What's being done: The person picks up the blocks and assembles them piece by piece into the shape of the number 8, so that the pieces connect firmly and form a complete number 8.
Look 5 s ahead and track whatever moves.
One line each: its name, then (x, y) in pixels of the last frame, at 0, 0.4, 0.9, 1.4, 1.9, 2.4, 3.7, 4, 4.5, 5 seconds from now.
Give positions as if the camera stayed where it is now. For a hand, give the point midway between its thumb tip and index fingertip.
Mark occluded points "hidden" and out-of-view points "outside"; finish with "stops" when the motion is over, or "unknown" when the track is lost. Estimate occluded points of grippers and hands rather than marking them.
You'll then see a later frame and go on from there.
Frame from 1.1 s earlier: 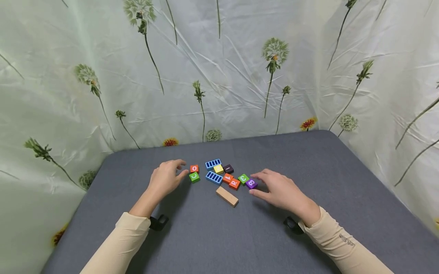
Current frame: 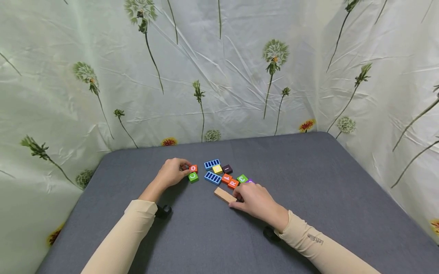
plain wooden rectangular block: (225, 196) (223, 199) (223, 202) (222, 202) (223, 203) stops
red O block: (193, 168) (193, 168) (193, 168) (193, 168) (193, 168) (189, 165) (202, 194) (203, 195) (206, 199) (206, 199)
left hand: (189, 170) (189, 170) (189, 170) (187, 170) (187, 171) (183, 169) (196, 197) (196, 198) (200, 202) (200, 203)

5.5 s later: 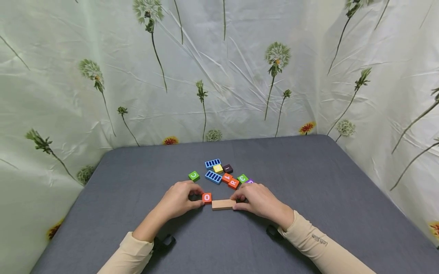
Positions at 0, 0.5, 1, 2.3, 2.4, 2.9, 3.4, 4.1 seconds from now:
red R block: (233, 183) (233, 183) (233, 183) (235, 189) (236, 189) (238, 190) (239, 195) (239, 196)
right hand: (230, 207) (230, 207) (235, 197) (237, 190) (237, 190) (238, 192) (240, 197) (239, 198)

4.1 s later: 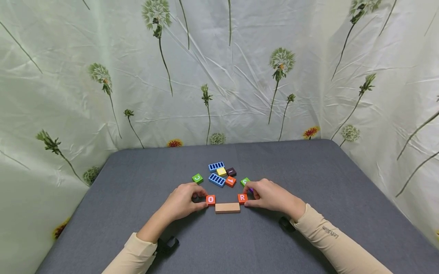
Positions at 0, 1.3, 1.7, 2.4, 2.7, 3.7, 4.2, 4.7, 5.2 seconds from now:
green C block: (198, 179) (198, 179) (198, 179) (198, 179) (197, 179) (196, 181) (192, 186) (189, 193) (189, 195)
left hand: (205, 203) (205, 203) (205, 202) (195, 185) (194, 180) (192, 184) (187, 189) (186, 196) (187, 197)

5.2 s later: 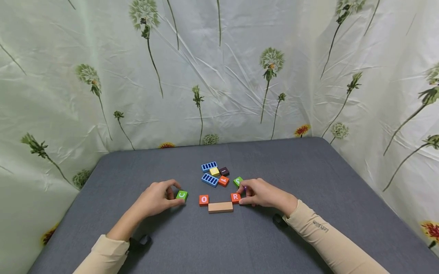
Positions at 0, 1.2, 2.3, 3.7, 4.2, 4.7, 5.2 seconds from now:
green C block: (182, 196) (184, 198) (194, 209) (204, 217) stops
left hand: (180, 198) (182, 203) (188, 213) (199, 221) stops
right hand: (238, 201) (238, 200) (238, 200) (238, 200) (237, 200) (236, 199) (233, 187)

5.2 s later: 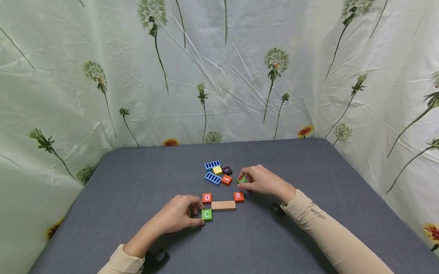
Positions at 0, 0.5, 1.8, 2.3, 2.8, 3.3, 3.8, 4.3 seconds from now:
red number 1 block: (226, 180) (227, 180) (232, 180) (232, 179) (232, 178) (236, 189) (240, 206) (242, 213)
right hand: (236, 186) (228, 183) (232, 183) (233, 184) (233, 182) (238, 193) (244, 208) (245, 217)

